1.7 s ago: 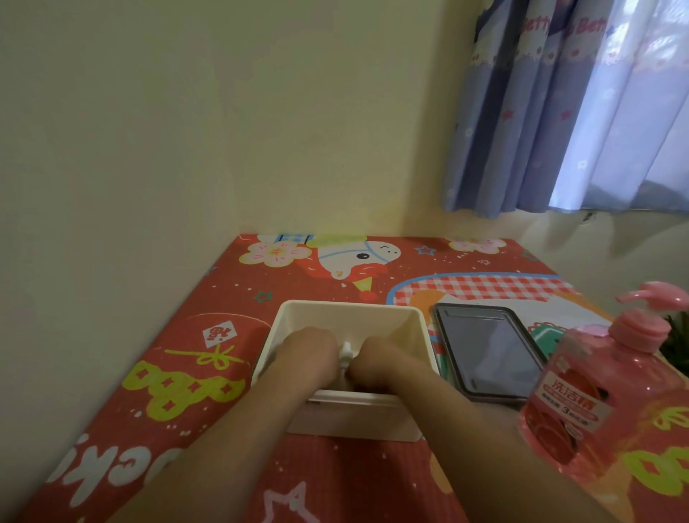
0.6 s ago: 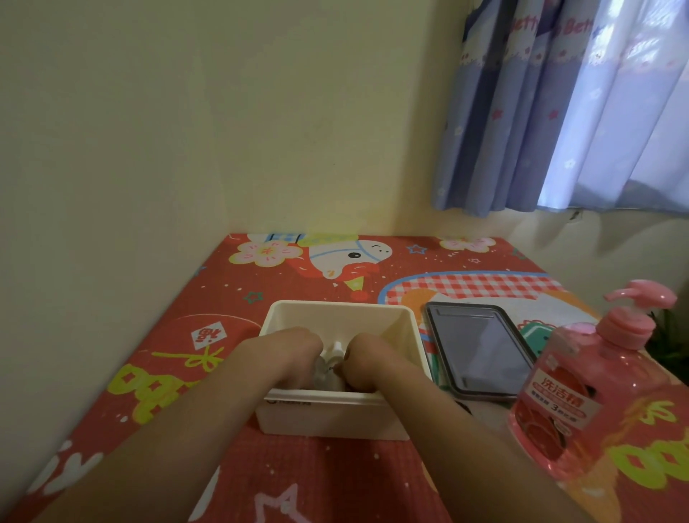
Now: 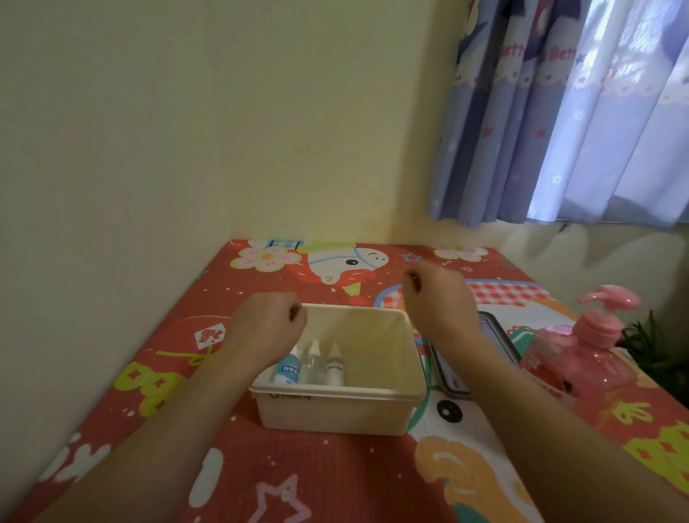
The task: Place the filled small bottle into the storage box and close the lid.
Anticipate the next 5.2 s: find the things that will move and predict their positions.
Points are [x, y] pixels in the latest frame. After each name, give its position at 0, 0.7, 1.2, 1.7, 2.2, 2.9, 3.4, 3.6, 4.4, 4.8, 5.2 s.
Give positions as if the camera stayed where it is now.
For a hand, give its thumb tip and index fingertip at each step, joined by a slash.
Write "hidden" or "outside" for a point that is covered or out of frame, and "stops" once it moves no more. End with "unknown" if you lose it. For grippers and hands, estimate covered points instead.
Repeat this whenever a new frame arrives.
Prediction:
gray plastic lid: [487, 345] [467, 342] [441, 311] [341, 244] [295, 271] [331, 315] [335, 334] [337, 339] [337, 344] stops
left hand: [299, 305]/[297, 317] [261, 329]/[257, 330] [265, 326]/[257, 332] [269, 275]/[252, 274] [214, 224]/[234, 249] [267, 281]/[259, 302] [267, 303]/[261, 316] [266, 308]/[259, 319] [278, 292]/[267, 316] [276, 296]/[267, 313] [274, 301]/[265, 325]
right hand: [415, 274]/[412, 291] [437, 378]/[440, 380] [427, 312]/[439, 313] [393, 271]/[406, 263] [408, 199]/[406, 192] [411, 305]/[414, 322] [408, 323]/[417, 346] [411, 330]/[419, 350] [401, 303]/[410, 333] [405, 312]/[416, 343] [414, 335]/[414, 326]

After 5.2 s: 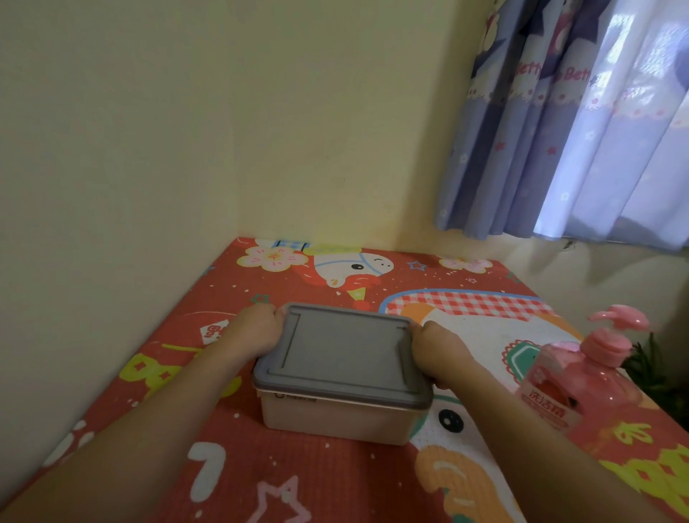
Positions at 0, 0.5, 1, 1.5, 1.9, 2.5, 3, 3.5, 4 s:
cream plastic storage box: [338, 416] [338, 416] [338, 416] [338, 416] [338, 416] [338, 416] [338, 416] [333, 422] [324, 436]
left hand: [282, 301]/[271, 325] [276, 310]/[271, 327] [273, 315]/[265, 324] [260, 334]/[274, 347] [267, 327]/[284, 339] [275, 317]/[288, 332] [279, 318]/[290, 331] [278, 324]/[279, 305] [319, 375]/[286, 328]
right hand: [419, 343]/[420, 334] [418, 335]/[422, 344] [414, 326]/[421, 350] [433, 343]/[412, 365] [423, 337]/[402, 352] [419, 331]/[407, 373] [412, 326]/[409, 363] [410, 330]/[419, 317] [369, 384]/[394, 325]

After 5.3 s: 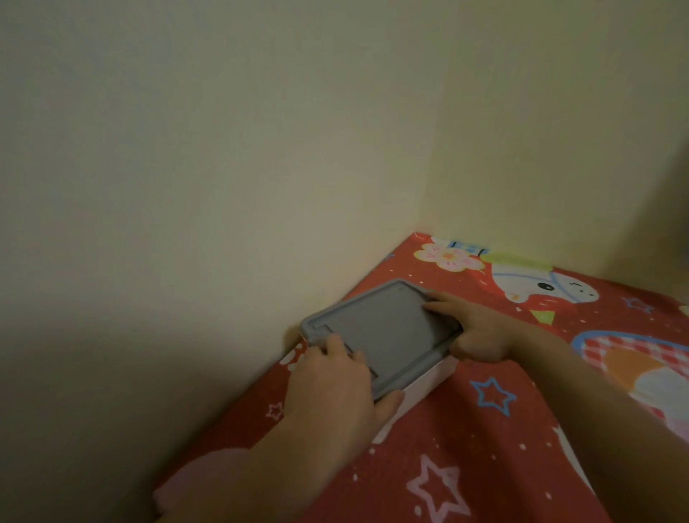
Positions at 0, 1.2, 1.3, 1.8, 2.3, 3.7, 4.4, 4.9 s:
gray plastic lid: [382, 332] [325, 325] [324, 326] [328, 313] [338, 317] stops
cream plastic storage box: [409, 394] [370, 374] [370, 374] [356, 380] [312, 358] stops
pink dish soap pump bottle: [688, 474] [688, 474] [688, 474] [688, 474] [688, 474] [688, 474] outside outside
left hand: [400, 388]/[348, 357] [354, 377]/[302, 353] [353, 376]/[301, 351] [373, 345]/[321, 333] [463, 343]/[464, 343] outside outside outside
right hand: [455, 345]/[426, 301] [391, 316]/[364, 284] [390, 318]/[363, 285] [418, 306]/[399, 282] [512, 331]/[504, 305] outside outside outside

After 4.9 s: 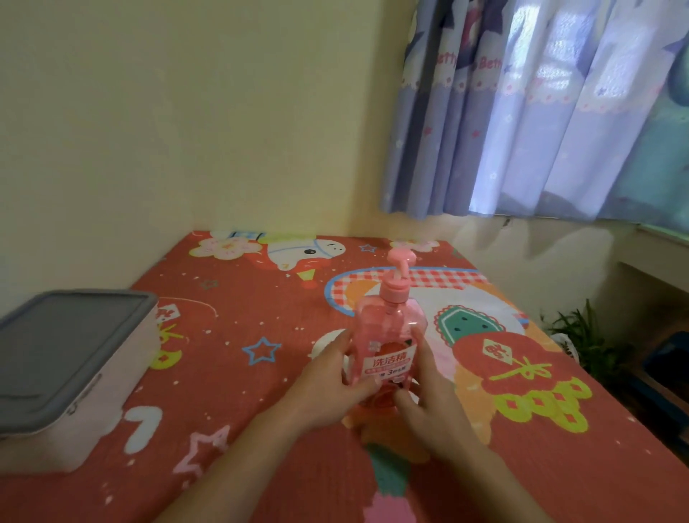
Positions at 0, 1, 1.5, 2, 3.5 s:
pink dish soap pump bottle: [386, 343] [172, 387] [47, 443] outside outside
left hand: [385, 376]/[381, 332] [194, 423]/[149, 375] [92, 487]/[21, 449] outside outside
right hand: [396, 388]/[410, 319] [196, 417]/[187, 321] [76, 467]/[43, 348] outside outside

